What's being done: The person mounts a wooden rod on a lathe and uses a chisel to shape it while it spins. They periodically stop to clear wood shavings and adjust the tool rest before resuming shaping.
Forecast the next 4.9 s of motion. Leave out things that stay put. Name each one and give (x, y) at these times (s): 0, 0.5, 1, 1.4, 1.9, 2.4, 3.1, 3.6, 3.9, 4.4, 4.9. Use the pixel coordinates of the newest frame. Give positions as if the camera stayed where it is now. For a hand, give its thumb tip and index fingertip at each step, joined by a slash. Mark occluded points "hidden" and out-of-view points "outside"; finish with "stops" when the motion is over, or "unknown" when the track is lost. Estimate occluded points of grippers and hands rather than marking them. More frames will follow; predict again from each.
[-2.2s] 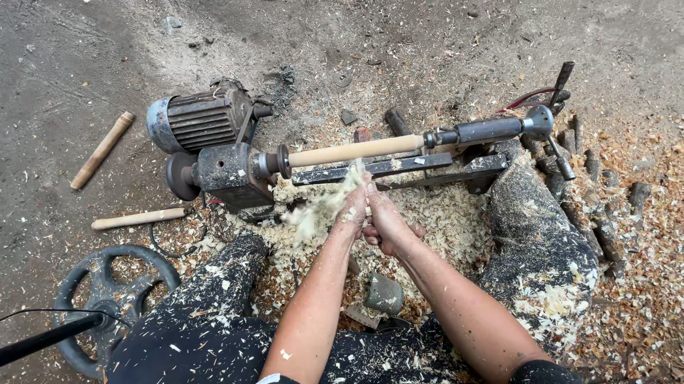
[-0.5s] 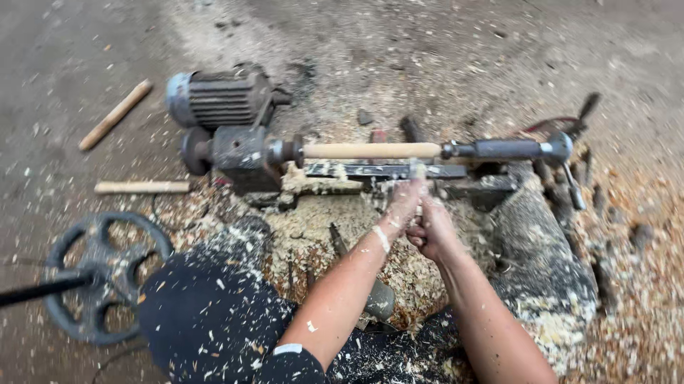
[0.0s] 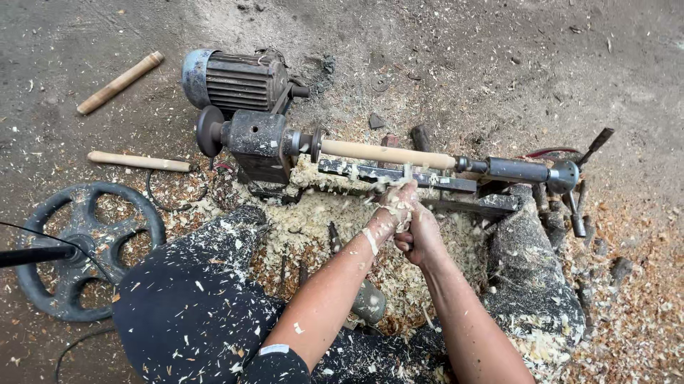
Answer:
dark-handled turning gouge: (408, 183) (374, 175) (353, 173) (334, 180) (330, 177) (374, 171) (421, 182) (444, 180) (445, 183) (370, 209) (391, 229)
red-handled narrow chisel: (417, 238) (417, 238) (417, 238) (417, 238) (417, 238) (417, 238) hidden hidden hidden hidden (402, 224)
left hand: (413, 182)/(413, 194) (386, 174)/(391, 186) (367, 169)/(372, 178) (349, 172)/(350, 175) (340, 172)/(342, 175) (375, 174)/(371, 178) (416, 182)/(412, 188) (435, 181)/(432, 197) (440, 186)/(436, 207) (363, 205)/(371, 204) (333, 239)/(322, 246)
right hand: (412, 199)/(400, 208) (382, 192)/(374, 205) (364, 186)/(356, 201) (343, 183)/(331, 197) (338, 183)/(324, 187) (374, 191)/(361, 191) (422, 203)/(408, 203) (439, 203)/(428, 211) (443, 203)/(434, 212) (378, 217)/(377, 209) (386, 243)/(392, 241)

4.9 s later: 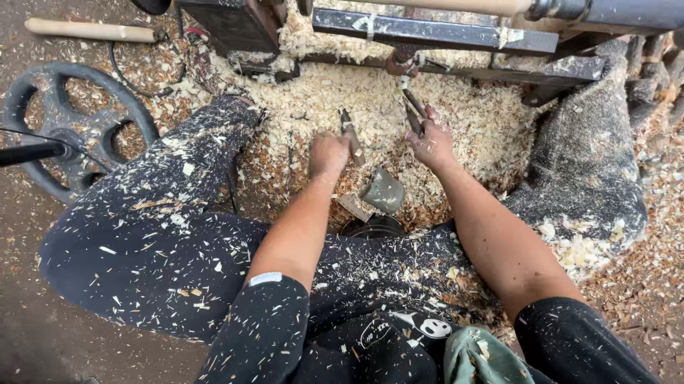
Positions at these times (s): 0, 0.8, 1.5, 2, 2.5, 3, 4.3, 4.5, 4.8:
dark-handled turning gouge: (415, 123) (388, 168) (388, 168) (388, 168) (388, 168) (388, 168) (401, 124) (404, 123) (394, 136)
red-handled narrow chisel: (431, 114) (390, 144) (319, 95) (289, 90) (288, 93) (286, 85) (314, 147) (294, 138) (305, 155)
wide flat chisel with wooden handle: (352, 138) (339, 131) (336, 158) (336, 158) (336, 158) (336, 158) (336, 158) (336, 158) (333, 136)
left hand: (344, 133)/(332, 142) (351, 136)/(337, 131) (326, 54)/(357, 66) (325, 46)/(358, 68) (327, 44)/(362, 64) (332, 37)/(367, 61) (312, 136)/(303, 133) (319, 138)/(315, 132) (333, 154)/(329, 141)
right hand: (407, 139)/(415, 135) (388, 146)/(397, 136) (336, 82)/(331, 74) (330, 59)/(315, 68) (334, 58)/(325, 70) (342, 52)/(329, 63) (398, 142)/(401, 141) (401, 131)/(409, 128) (398, 151)/(412, 141)

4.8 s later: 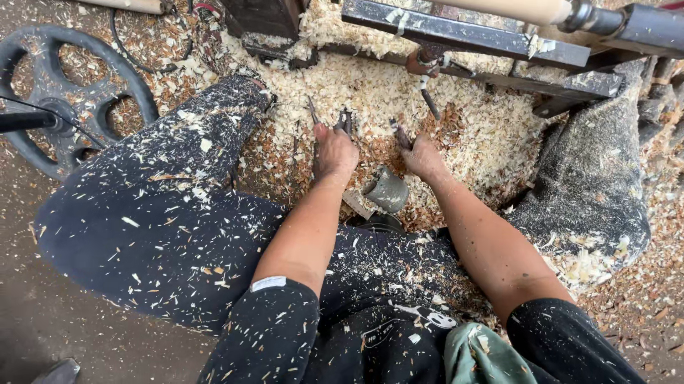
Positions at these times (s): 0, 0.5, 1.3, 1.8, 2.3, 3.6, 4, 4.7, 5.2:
dark-handled turning gouge: (402, 137) (380, 138) (373, 142) stops
wide flat chisel with wooden handle: (344, 130) (366, 140) (367, 97) (354, 88) (370, 81) (436, 100) (445, 104) (478, 110) (476, 109)
left hand: (342, 148)/(338, 135) (378, 160)/(373, 166) (371, 53)/(381, 55) (359, 42)/(366, 41) (373, 44)/(376, 44) (437, 60)/(435, 67) (445, 66)/(429, 62) (485, 71)/(480, 79) (488, 67)/(473, 61)
right hand: (404, 151)/(419, 143) (385, 137)/(383, 146) (378, 51)/(365, 73) (373, 39)/(348, 51) (386, 45)/(366, 63) (452, 61)/(433, 71) (468, 66)/(445, 71) (500, 71)/(478, 76) (502, 70)/(477, 76)

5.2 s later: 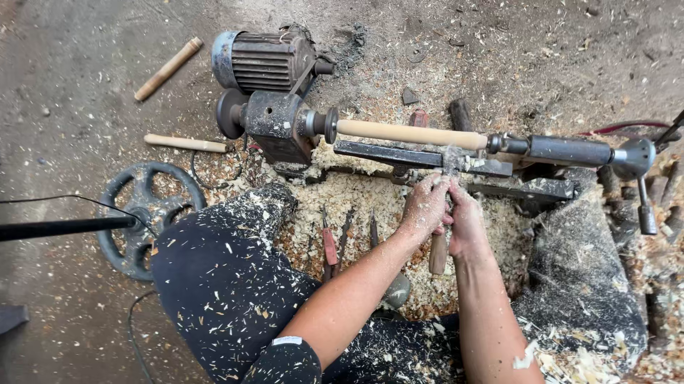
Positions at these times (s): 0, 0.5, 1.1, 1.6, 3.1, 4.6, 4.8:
wide flat chisel with wooden handle: (444, 209) (396, 208) (434, 228) (429, 257) stops
gray-green sandpaper sheet: (395, 290) (395, 290) (395, 290) (397, 288) (428, 212) (424, 154) (437, 154)
thin metal locking lever: (401, 199) (401, 199) (401, 199) (400, 198) (452, 250) stops
left hand: (447, 179)/(441, 174) (411, 176)/(415, 178) (366, 220)/(360, 210) (405, 266)/(396, 249) (436, 189)/(430, 157) (464, 106)/(452, 129) (484, 111)/(466, 131)
right hand: (456, 181)/(440, 186) (416, 177)/(402, 187) (432, 229)/(439, 226) (402, 194)/(410, 195) (450, 231)/(446, 223) (442, 165)/(466, 160) (453, 166)/(480, 160)

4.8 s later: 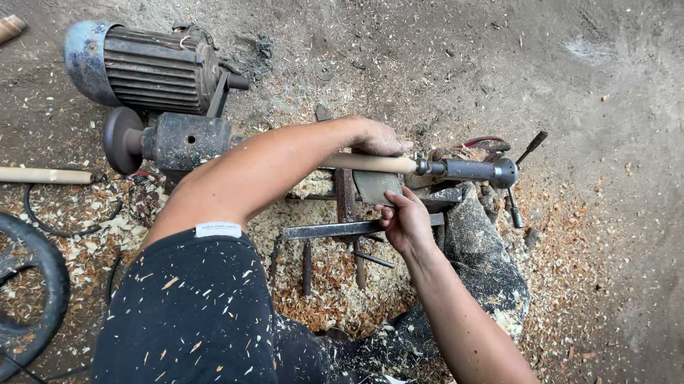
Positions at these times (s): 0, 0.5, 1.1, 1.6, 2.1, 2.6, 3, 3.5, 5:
pale turned wooden rod: (353, 161) (353, 161) (353, 161) (353, 161) (353, 161) (353, 161) (353, 161) (353, 161) (334, 153)
gray-green sandpaper sheet: (377, 181) (327, 166) (325, 166) (382, 180) (351, 178) (331, 170) (381, 186) (332, 177) hidden
left hand: (414, 146)/(392, 159) (367, 138)/(347, 140) (363, 136)/(340, 150) (402, 165)/(388, 161) (364, 162)/(362, 163) (352, 149)/(345, 147) (386, 185)/(382, 172) (361, 166)/(339, 163) (315, 161)/(314, 148)
right hand: (390, 191)/(402, 184) (339, 186)/(339, 189) (340, 186)/(346, 182) (399, 194)/(402, 188) (364, 194)/(367, 193) (347, 185)/(350, 187) (394, 193)/(393, 191) (349, 188)/(346, 188) (593, 180)/(600, 160)

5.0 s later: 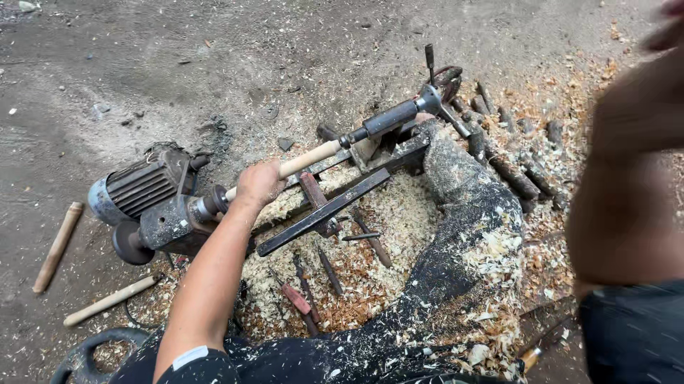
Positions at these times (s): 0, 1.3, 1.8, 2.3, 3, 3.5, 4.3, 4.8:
pale turned wooden rod: (286, 169) (272, 173) (273, 166) (266, 175) stops
metal tailstock handwheel with crank: (431, 100) (426, 107) (430, 103) (420, 109) (420, 111) (421, 101) (417, 100) (416, 107)
left hand: (281, 183)/(275, 173) (293, 178)/(284, 163) (290, 182)/(281, 166) (299, 178)/(290, 167) (266, 183)/(262, 168) (290, 178)/(284, 170) (281, 180)/(268, 165) (286, 175)/(271, 168)
right hand: (449, 56)/(445, 28) (426, 76)/(418, 69) (448, 93)/(435, 98) (436, 111)/(424, 120) (437, 119)/(430, 131) (437, 98)/(423, 105) (431, 103)/(422, 111) (433, 116)/(423, 125)

